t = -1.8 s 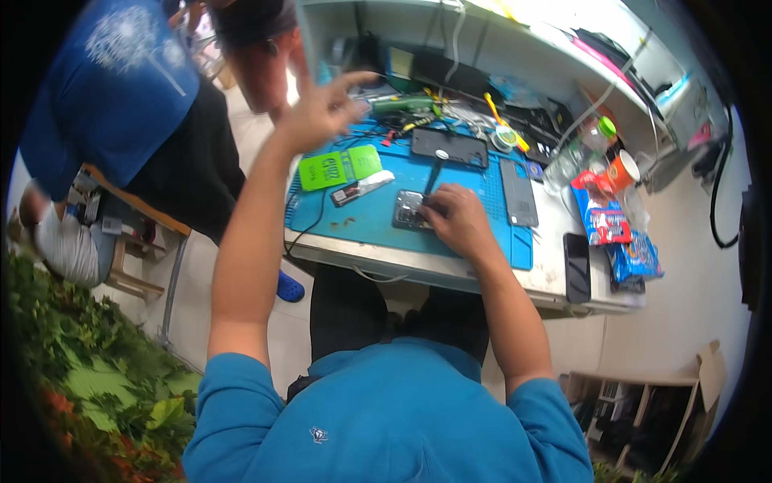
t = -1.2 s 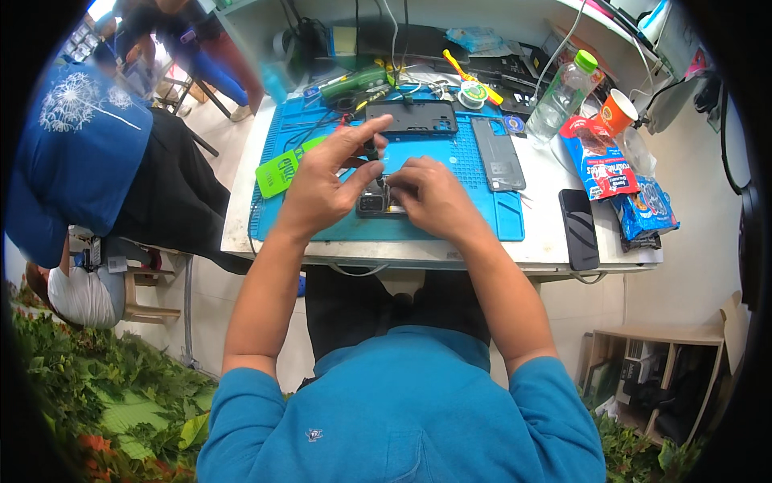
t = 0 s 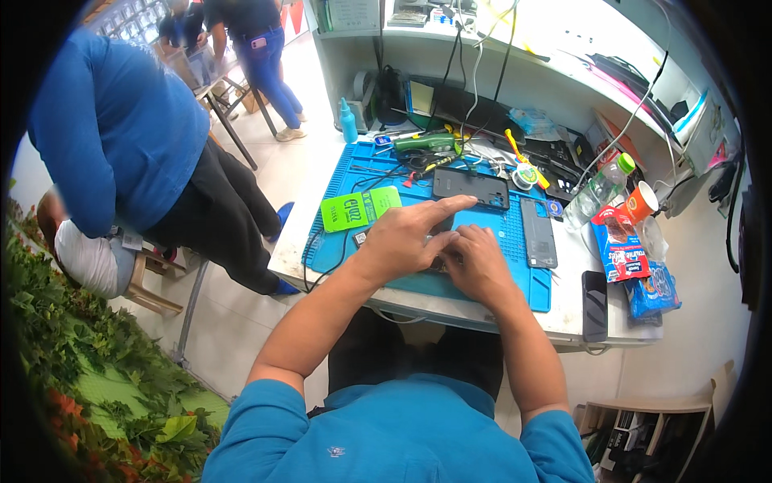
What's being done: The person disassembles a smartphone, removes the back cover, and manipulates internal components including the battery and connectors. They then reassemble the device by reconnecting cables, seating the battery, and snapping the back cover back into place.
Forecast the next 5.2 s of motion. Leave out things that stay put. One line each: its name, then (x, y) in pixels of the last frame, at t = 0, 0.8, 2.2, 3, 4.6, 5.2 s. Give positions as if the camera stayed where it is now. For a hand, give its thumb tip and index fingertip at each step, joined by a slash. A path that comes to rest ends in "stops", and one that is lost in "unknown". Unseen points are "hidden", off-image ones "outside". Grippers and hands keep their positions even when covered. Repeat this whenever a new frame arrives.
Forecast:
green and black precision screwdriver: (443, 225) (444, 223) (435, 222) (390, 203) (424, 219) (420, 220)
opened smartphone with exposed internals: (444, 261) (452, 253) (452, 264) (461, 259) (452, 257) (438, 255)
left hand: (451, 237)/(473, 197) (448, 241)/(475, 193) (443, 245)/(454, 190) (414, 214)/(386, 161) (433, 236)/(441, 202) (432, 235)/(440, 198)
right hand: (446, 258)/(448, 251) (448, 261)/(453, 249) (457, 255)/(454, 248) (475, 185)/(471, 183) (449, 280)/(454, 240) (423, 250)/(431, 243)

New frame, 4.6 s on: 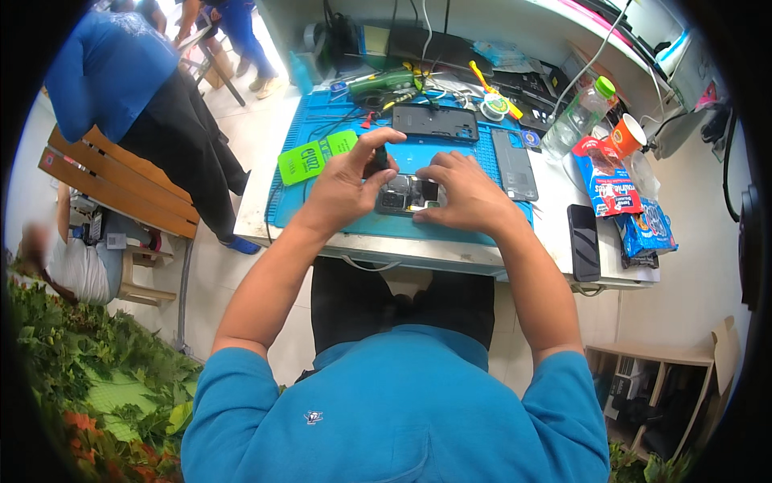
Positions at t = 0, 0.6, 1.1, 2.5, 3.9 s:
green and black precision screwdriver: (380, 158) (376, 160) (404, 159) (377, 154) (371, 154)
left hand: (393, 175)/(395, 137) (392, 174)/(394, 134) (244, 225)/(246, 196) (387, 166)/(393, 124) (384, 171)/(394, 124)
right hand: (418, 221)/(420, 179) (388, 193)/(395, 184) (393, 189)/(411, 185) (409, 162)/(404, 158) (407, 175)/(398, 169)

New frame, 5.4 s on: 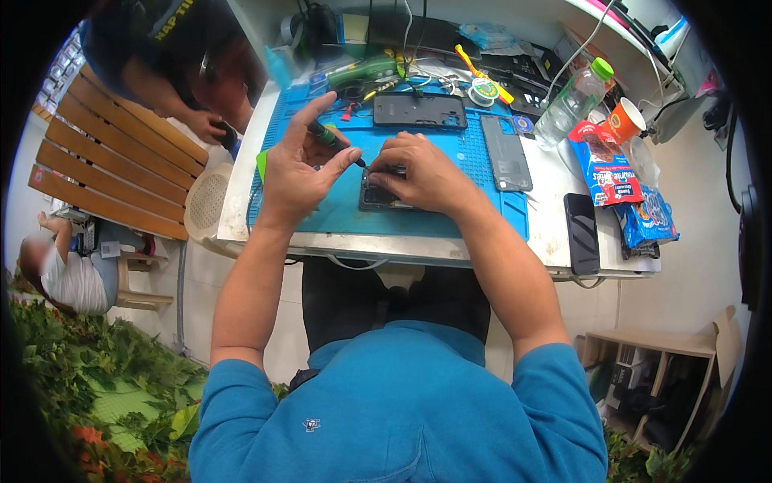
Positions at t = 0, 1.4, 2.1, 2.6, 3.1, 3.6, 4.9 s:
green and black precision screwdriver: (332, 140) (330, 146) (346, 145) (346, 143) (346, 146) (329, 139) (336, 173)
left hand: (355, 154)/(331, 97) (354, 156)/(335, 104) (356, 158)/(364, 108) (359, 159)/(368, 110) (358, 163)/(363, 106) (349, 151)/(325, 97) (365, 187)/(344, 132)
right hand: (377, 181)/(375, 173) (397, 147)/(395, 142) (384, 173)/(378, 168) (382, 175)/(375, 174) (381, 173)/(373, 171) (372, 178)/(370, 170) (411, 216)/(408, 171)

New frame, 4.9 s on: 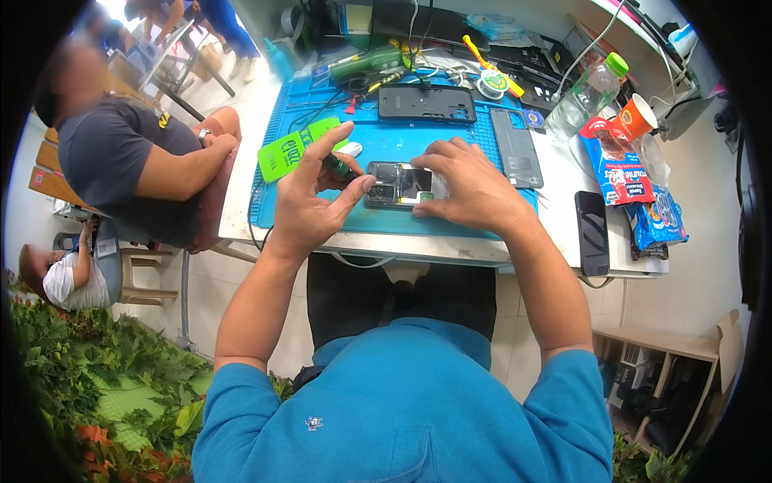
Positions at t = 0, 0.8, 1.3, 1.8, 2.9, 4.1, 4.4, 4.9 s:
green and black precision screwdriver: (340, 169) (363, 177) (361, 173) (360, 175) (369, 176) (359, 180) (343, 175) (324, 169)
left hand: (371, 183)/(349, 126) (384, 201)/(389, 162) (378, 187)/(383, 150) (383, 187)/(393, 149) (386, 193)/(405, 143) (377, 196)/(393, 140) (371, 191)/(360, 127) (349, 178)/(328, 121)
right hand: (419, 213)/(416, 166) (424, 212)/(418, 166) (436, 208)/(433, 181) (404, 239)/(408, 229) (402, 245)/(400, 223) (405, 227)/(407, 220) (396, 217)/(400, 206) (414, 161)/(429, 162)

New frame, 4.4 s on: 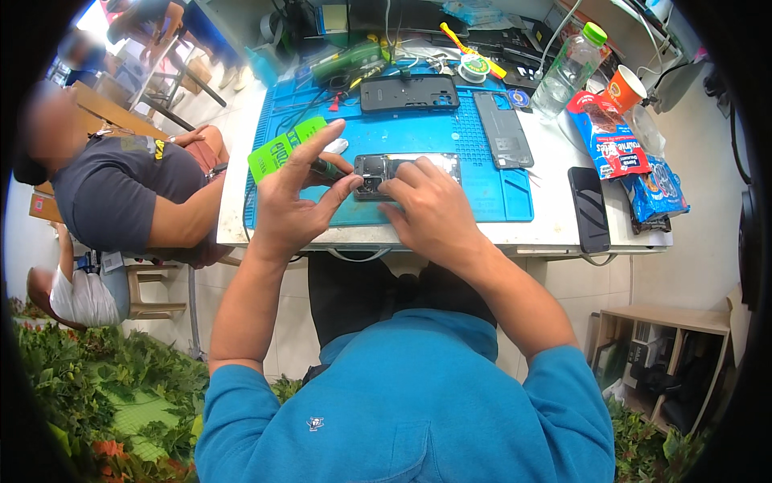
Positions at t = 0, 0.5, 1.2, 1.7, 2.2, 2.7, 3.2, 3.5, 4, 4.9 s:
green and black precision screwdriver: (328, 170) (310, 166) (298, 172) (314, 168) (325, 164) (349, 171) (356, 176) (354, 149) (315, 117) (306, 161)
opened smartphone with exposed internals: (405, 173) (397, 175) (397, 175) (403, 175) (406, 177) (410, 177) (420, 181) (417, 179) (399, 117) (410, 180)
left hand: (358, 183)/(339, 121) (336, 173)/(310, 119) (322, 175)/(288, 126) (342, 174)/(301, 117) (341, 175)/(334, 139) (372, 190)/(354, 167) (375, 194)/(356, 171) (378, 175)/(364, 145) (346, 129)/(344, 129) (336, 172)/(322, 155)
right hand: (387, 208)/(390, 197) (399, 151)/(414, 150) (413, 97)/(415, 92) (436, 203)/(435, 154) (434, 203)/(435, 154) (432, 203)/(433, 157) (451, 212)/(440, 144) (455, 215)/(445, 157) (459, 106)/(453, 89) (395, 188)/(393, 155)

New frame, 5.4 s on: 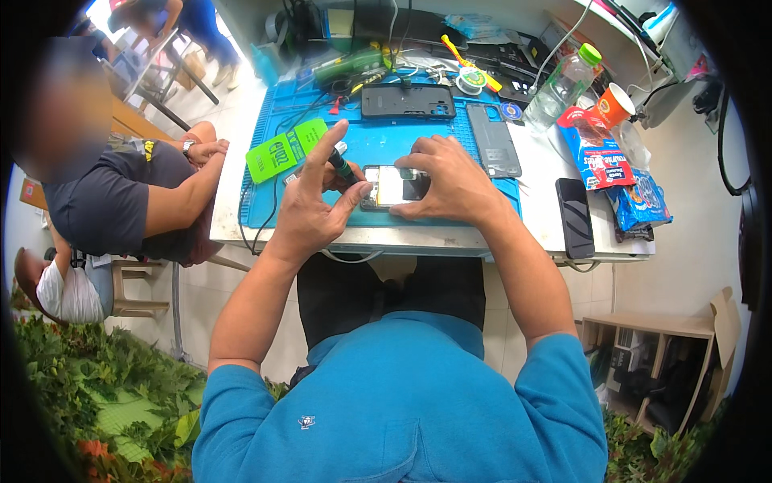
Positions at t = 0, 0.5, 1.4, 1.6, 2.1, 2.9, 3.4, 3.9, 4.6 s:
green and black precision screwdriver: (344, 170) (358, 183) (357, 181) (354, 179) (356, 173) (362, 171) (344, 168) (347, 176) (355, 173)
opened smartphone with exposed internals: (405, 188) (402, 188) (413, 189) (412, 187) (407, 187) (411, 182) (422, 189) (415, 185) (407, 185)
left hand: (368, 190)/(339, 121) (376, 195)/(377, 157) (371, 195)/(381, 160) (373, 195)/(384, 159) (369, 189)/(380, 150) (368, 192)/(389, 139) (363, 179)/(368, 129) (357, 193)/(379, 143) (359, 191)/(376, 135)
right hand: (401, 211)/(402, 166) (396, 210)/(396, 172) (441, 216)/(451, 163) (439, 219)/(449, 168) (422, 218)/(425, 187) (376, 213)/(389, 206) (549, 227)/(584, 223) (372, 228)/(388, 200) (369, 215)/(378, 197)

